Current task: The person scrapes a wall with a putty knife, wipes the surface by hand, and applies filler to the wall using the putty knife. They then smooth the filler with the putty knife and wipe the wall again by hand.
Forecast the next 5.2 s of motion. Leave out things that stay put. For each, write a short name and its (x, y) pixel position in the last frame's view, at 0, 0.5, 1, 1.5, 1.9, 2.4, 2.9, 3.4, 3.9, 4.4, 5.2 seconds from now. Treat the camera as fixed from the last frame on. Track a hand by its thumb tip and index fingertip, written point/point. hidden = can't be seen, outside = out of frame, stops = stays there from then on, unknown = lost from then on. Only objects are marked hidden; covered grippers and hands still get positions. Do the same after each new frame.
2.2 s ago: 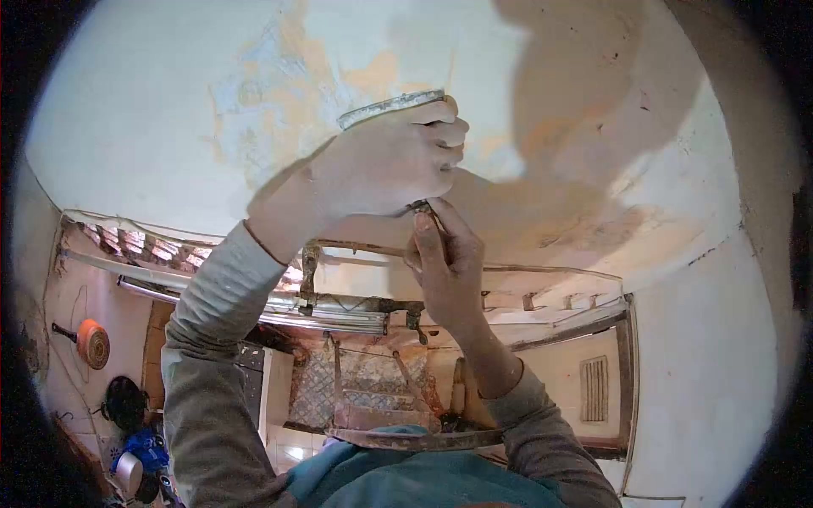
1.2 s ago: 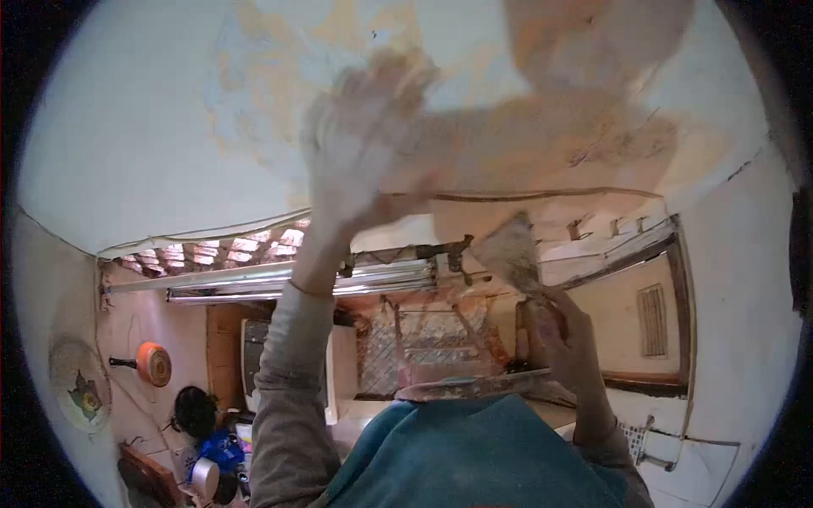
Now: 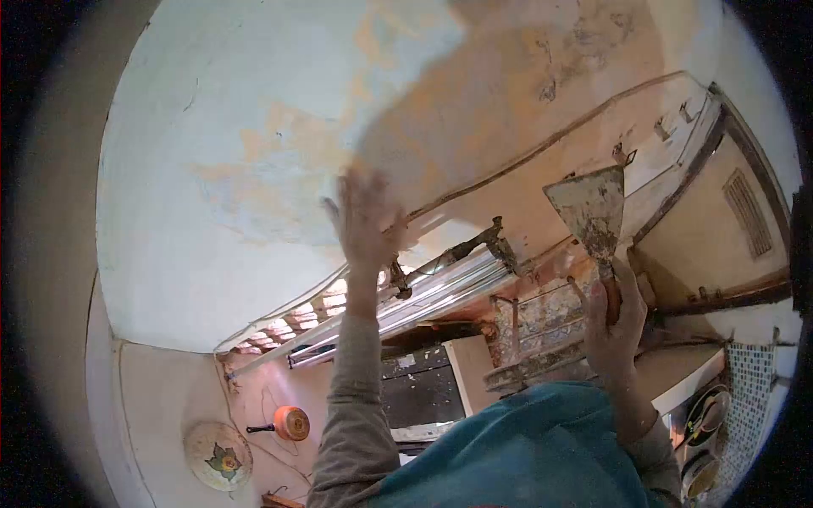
putty knife with wooden handle: (597, 235) (596, 231) (622, 293) (681, 282) (716, 319) (744, 358) (742, 349) (736, 314) (682, 236) (489, 94) (387, 37)
left hand: (392, 202)/(369, 168) (542, 397)/(538, 355) (566, 361)/(542, 355) (561, 369)/(551, 354) (564, 383)/(535, 358) (556, 380)/(524, 341) (553, 374)/(522, 347) (574, 375)/(549, 361) (620, 321)/(619, 275) (525, 90)/(528, 70) (383, 16)/(409, 14)
right hand: (595, 286)/(605, 263) (597, 288)/(609, 262) (616, 269)/(615, 255) (678, 305)/(675, 289) (711, 347)/(707, 337) (732, 382)/(729, 373) (730, 372)/(724, 368) (718, 350)/(722, 336) (696, 292)/(693, 270) (550, 203)/(544, 131) (445, 109)/(423, 57)

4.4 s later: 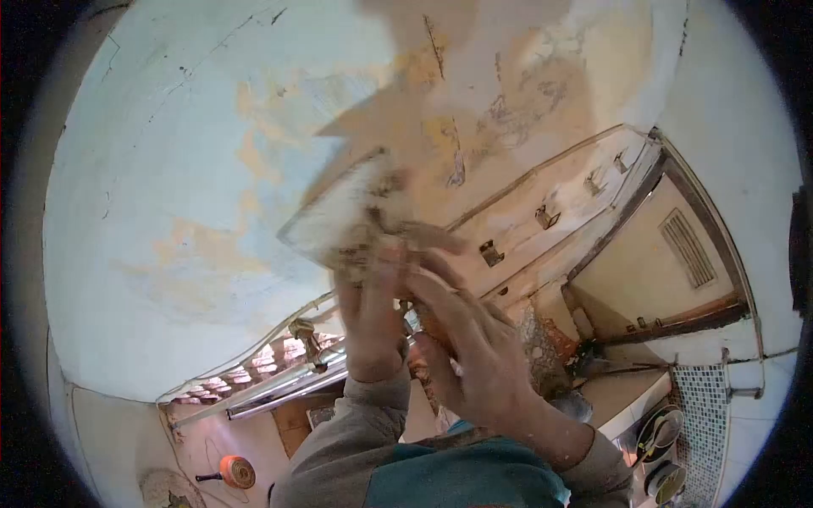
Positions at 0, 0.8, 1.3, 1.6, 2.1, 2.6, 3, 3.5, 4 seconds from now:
putty knife with wooden handle: (362, 235) (270, 159) (287, 163) (277, 146) (284, 180) (278, 246) (245, 222) (279, 266) (244, 258)
left hand: (394, 238)/(411, 197) (263, 137)/(295, 126) (285, 143)/(318, 126) (282, 122)/(322, 123) (284, 174)/(315, 155) (263, 237)/(292, 217) (227, 221)/(258, 185) (264, 270)/(286, 238) (223, 259)/(250, 219)
right hand: (425, 335)/(418, 273) (327, 237)/(305, 181) (346, 234)/(322, 183) (323, 227)/(309, 158) (348, 254)/(320, 190) (341, 302)/(306, 263) (310, 276)/(269, 237) (337, 321)/(299, 284) (302, 312)/(263, 274)

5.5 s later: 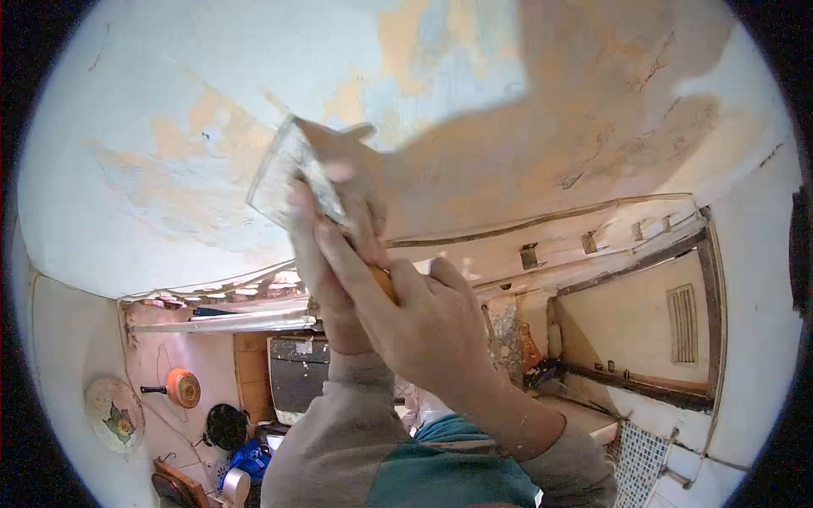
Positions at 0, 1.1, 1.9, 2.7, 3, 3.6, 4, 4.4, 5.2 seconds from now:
putty knife with wooden handle: (309, 193) (327, 212) (328, 214) (317, 208) (245, 155) (290, 188) (273, 177) (272, 174) (612, 373)
left hand: (288, 188)/(333, 158) (307, 197)/(350, 182) (311, 200)/(347, 191) (301, 190)/(346, 183) (212, 155)/(280, 117) (273, 172)/(325, 166) (233, 193)/(285, 169) (252, 170)/(300, 155) (522, 440)/(531, 398)
right hand: (361, 295)/(331, 234) (373, 307)/(346, 251) (373, 309)/(346, 250) (362, 301)/(339, 245) (311, 279)/(277, 201) (345, 289)/(319, 225) (324, 285)/(293, 221) (333, 284)/(301, 211) (587, 418)/(611, 390)

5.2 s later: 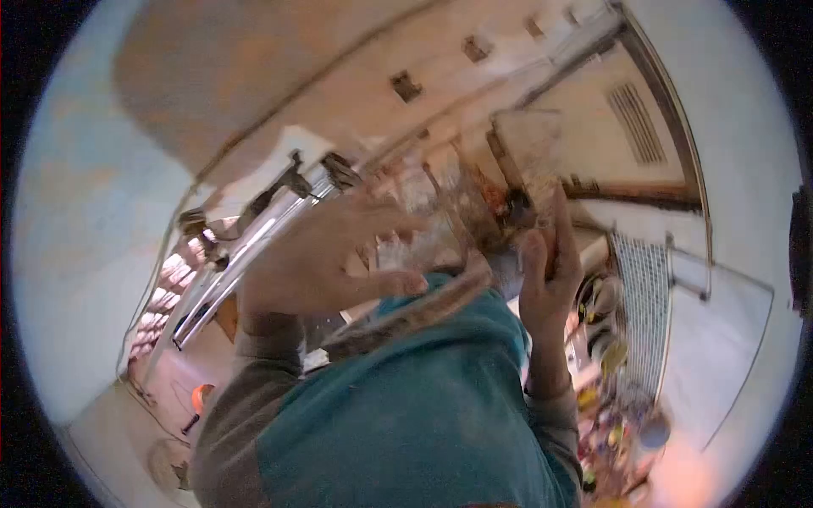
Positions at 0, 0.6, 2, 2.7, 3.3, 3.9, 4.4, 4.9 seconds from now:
putty knife with wooden handle: (539, 171) (620, 297) (535, 195) (472, 187) (479, 144) (154, 181) (83, 208) (74, 189)
left hand: (422, 299)/(423, 236) (476, 291)/(490, 287) (474, 270)/(467, 277) (496, 272)/(490, 288) (505, 281)/(506, 286) (175, 191)/(170, 144) (92, 198)/(102, 162) (88, 173)/(105, 150)
right hand: (529, 239)/(549, 195) (599, 319)/(602, 308) (532, 208)/(533, 195) (474, 221)/(472, 200) (479, 205)/(483, 175) (242, 217)/(184, 164) (150, 229)/(93, 199) (137, 211)/(84, 171)

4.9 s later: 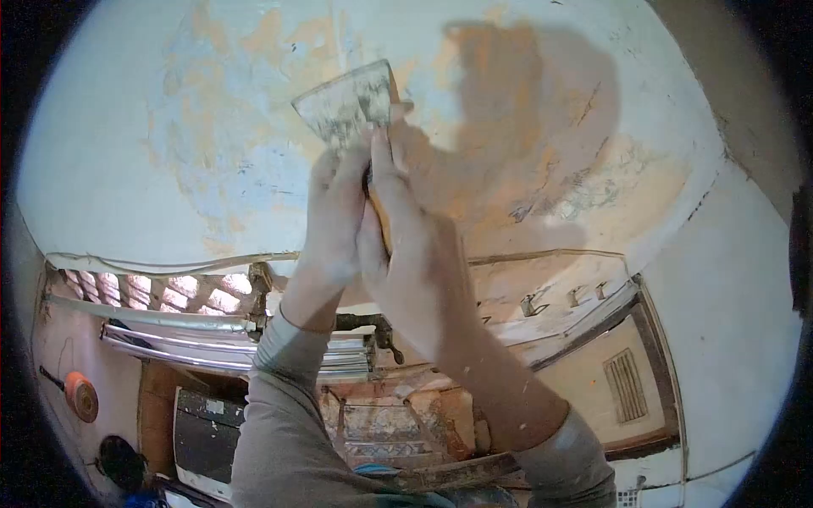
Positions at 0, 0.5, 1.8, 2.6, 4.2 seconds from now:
putty knife with wooden handle: (353, 124) (359, 121) (375, 113) (385, 92) (435, 457)
left hand: (364, 137)/(400, 150) (368, 132)/(407, 118) (393, 134)/(423, 109) (393, 92)/(433, 83) (428, 477)/(453, 448)
right hand: (371, 211)/(388, 135) (379, 207)/(399, 133) (386, 206)/(403, 131) (415, 176)/(424, 106) (468, 483)/(485, 452)

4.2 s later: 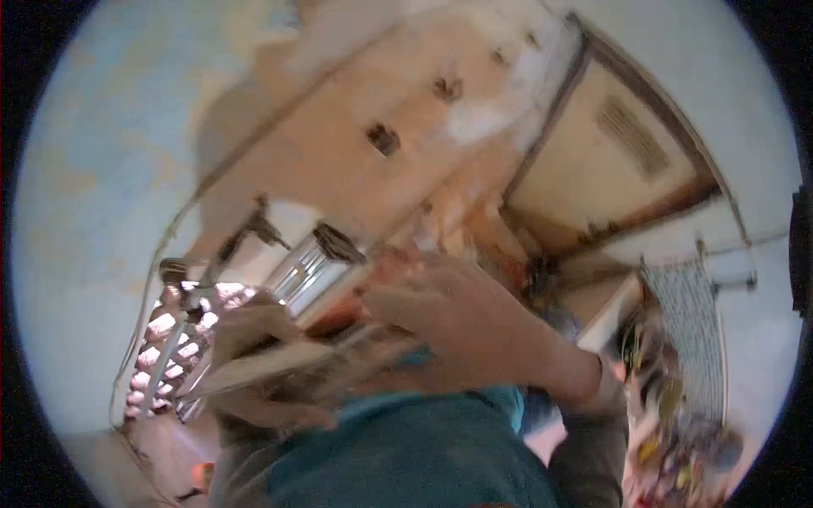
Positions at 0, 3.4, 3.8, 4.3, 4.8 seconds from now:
putty knife with wooden handle: (295, 364) hidden (446, 500) (597, 368) (578, 410)
left hand: (310, 389)/(310, 343) (373, 454)/(354, 447) outside/(437, 507) outside outside
right hand: (376, 379)/(384, 323) (397, 360)/(371, 316) outside/(494, 504) (601, 365)/(613, 375) (595, 414)/(611, 419)

